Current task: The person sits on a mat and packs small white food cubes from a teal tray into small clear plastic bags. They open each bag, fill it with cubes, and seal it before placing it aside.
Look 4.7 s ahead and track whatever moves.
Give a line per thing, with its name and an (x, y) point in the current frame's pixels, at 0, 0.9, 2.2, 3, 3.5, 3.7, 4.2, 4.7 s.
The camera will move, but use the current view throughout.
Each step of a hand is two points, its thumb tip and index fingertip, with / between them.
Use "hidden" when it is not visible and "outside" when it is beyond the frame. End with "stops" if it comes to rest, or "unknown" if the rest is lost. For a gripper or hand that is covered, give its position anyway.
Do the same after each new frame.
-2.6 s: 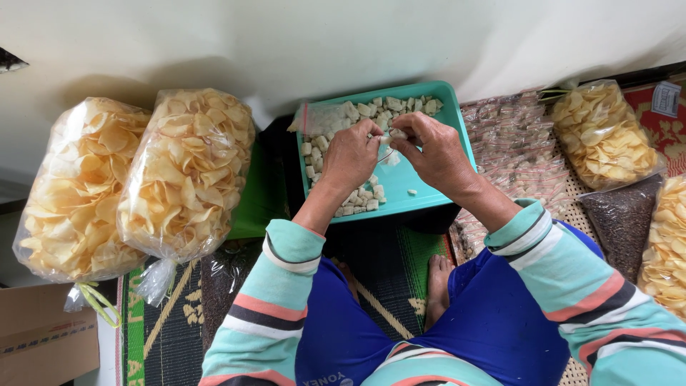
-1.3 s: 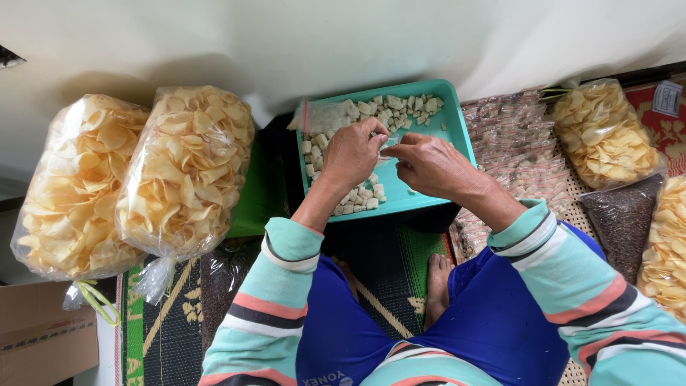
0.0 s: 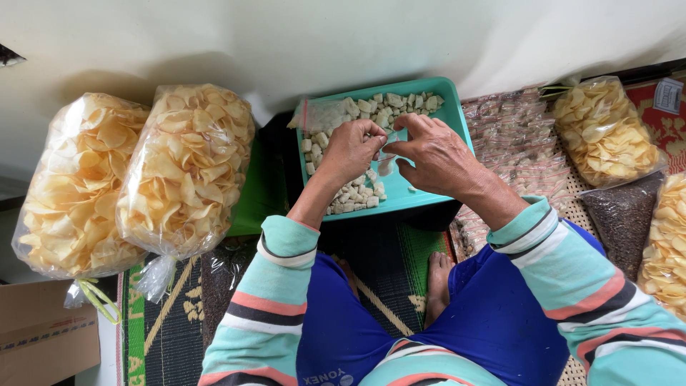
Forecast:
small clear zip bag of white cubes: (386, 160) (397, 146) (373, 141) (380, 157) stops
left hand: (383, 139)/(387, 140) (396, 120)/(394, 122) (359, 131)/(364, 127) (375, 141)/(379, 145) (379, 141)/(385, 143) (383, 139)/(388, 141) stops
right hand: (400, 159)/(393, 152) (407, 150)/(411, 148) (421, 186)/(426, 171) (413, 131)/(406, 119) (397, 145)/(389, 130) (395, 144)/(392, 136) (391, 146)/(390, 143) (401, 153)/(400, 152)

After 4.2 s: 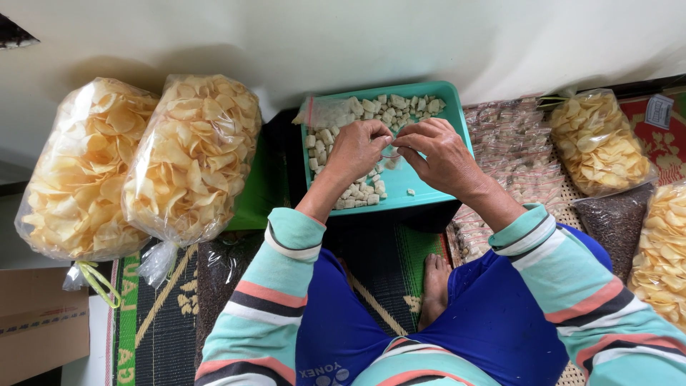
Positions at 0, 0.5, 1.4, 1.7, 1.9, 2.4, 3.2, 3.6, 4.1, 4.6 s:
left hand: (388, 139)/(392, 140) (391, 137)/(394, 140) (406, 156)/(400, 142) (406, 153)/(403, 143) (412, 124)/(403, 132) (382, 139)/(389, 141) (370, 141)/(378, 142) (376, 142)/(384, 143) (376, 140)/(381, 139) (383, 139)/(387, 135)
right hand: (396, 147)/(396, 145) (405, 155)/(404, 154) (407, 142)/(413, 137) (404, 145)/(410, 141) (411, 147)/(411, 142) (399, 152)/(398, 147) (409, 132)/(407, 122) (396, 146)/(396, 143) (392, 156)/(384, 148) (402, 144)/(387, 144)

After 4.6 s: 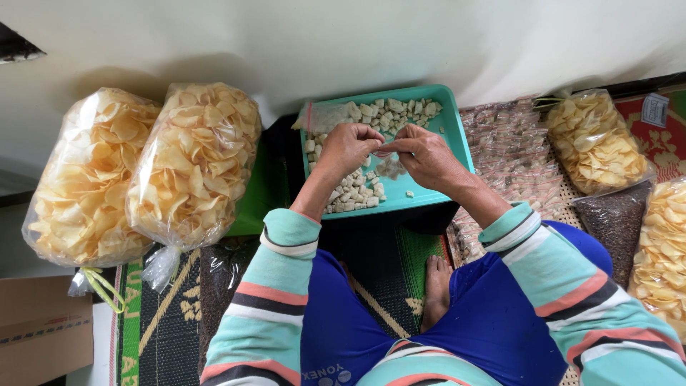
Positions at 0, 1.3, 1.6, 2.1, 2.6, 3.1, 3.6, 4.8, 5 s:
small clear zip bag of white cubes: (388, 164) (385, 147) (386, 148) (380, 141) (573, 123) (578, 238) (507, 239) hidden hidden
left hand: (380, 145)/(384, 141) (392, 117)/(393, 120) (399, 119)/(398, 121) (382, 110)/(383, 116) (350, 90)/(355, 91) (317, 161)/(323, 164) (299, 212)/(303, 212) (297, 204)/(294, 189) (302, 146)/(294, 139)
right hand: (399, 150)/(384, 150) (399, 128)/(403, 116) (398, 127)/(398, 127) (419, 115)/(417, 114) (568, 109)/(573, 116) (589, 242)/(587, 242) (514, 236)/(507, 239) (503, 212)/(505, 207) (496, 143)/(498, 148)

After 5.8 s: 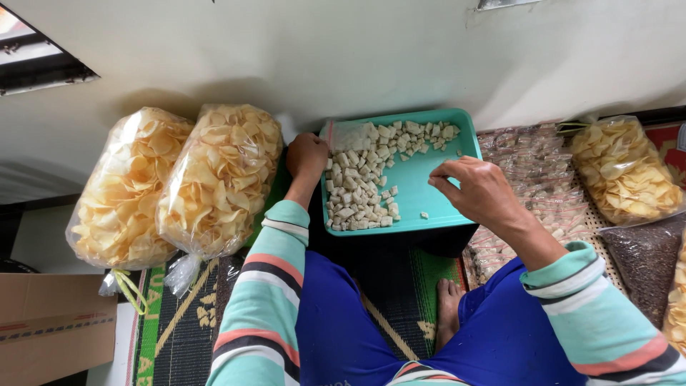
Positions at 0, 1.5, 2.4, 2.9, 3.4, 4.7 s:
stack of empty clear zip bags: (346, 137) (383, 131) (387, 124) (366, 123) (357, 134) (358, 130)
small clear zip bag with red strip: hidden hidden hidden (426, 111) (420, 121) (412, 135)
left hand: (322, 140)/(317, 141) (389, 123)/(383, 118) (388, 129)/(391, 118) (349, 130)/(338, 117) (339, 132)/(328, 115) (410, 137)/(415, 137)
right hand: (435, 179)/(436, 175) (392, 151)/(392, 131) (401, 138)/(396, 131) (447, 101)/(440, 107) (442, 115)/(438, 112) (414, 144)/(419, 141)

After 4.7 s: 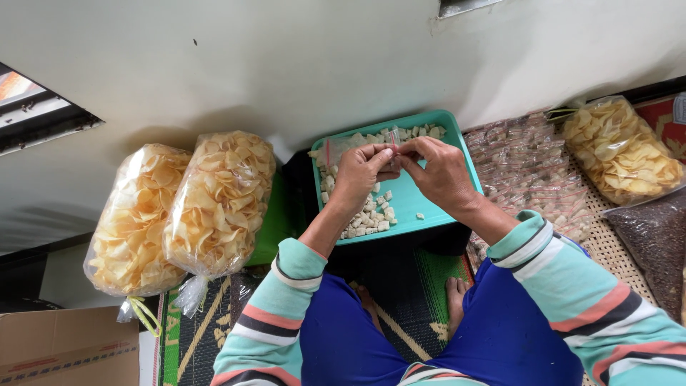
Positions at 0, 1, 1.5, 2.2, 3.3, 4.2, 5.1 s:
right hand: (396, 157)/(400, 153) (393, 153)/(391, 151) (394, 153)/(391, 154) (397, 156)/(397, 160) (395, 159)/(397, 161) (398, 156)/(398, 158) (395, 162)/(397, 168)

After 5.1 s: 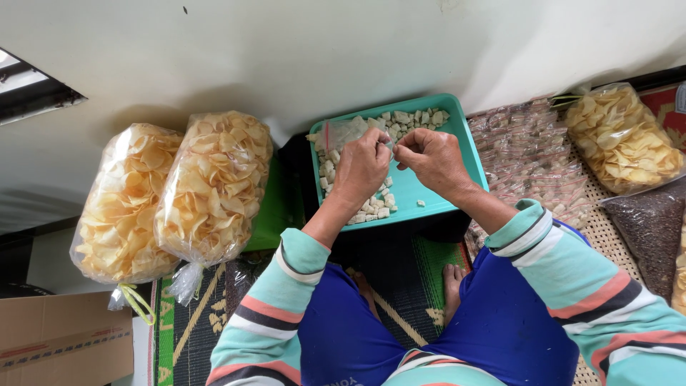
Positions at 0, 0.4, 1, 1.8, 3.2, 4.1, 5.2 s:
small clear zip bag with red strip: (387, 143) (380, 146) (382, 139) (381, 160) (376, 155) (384, 154) (381, 160)
left hand: (384, 145)/(388, 144) (382, 143)/(390, 136) (367, 138)/(369, 136) (379, 147)/(386, 143) (364, 145)/(367, 146) (377, 148)/(380, 148) (380, 146)/(384, 144)
right hand: (395, 147)/(397, 153) (408, 133)/(407, 114) (409, 134)/(411, 127) (391, 151)/(387, 148) (394, 202)/(395, 196) (396, 143)/(390, 141) (396, 163)/(389, 150)

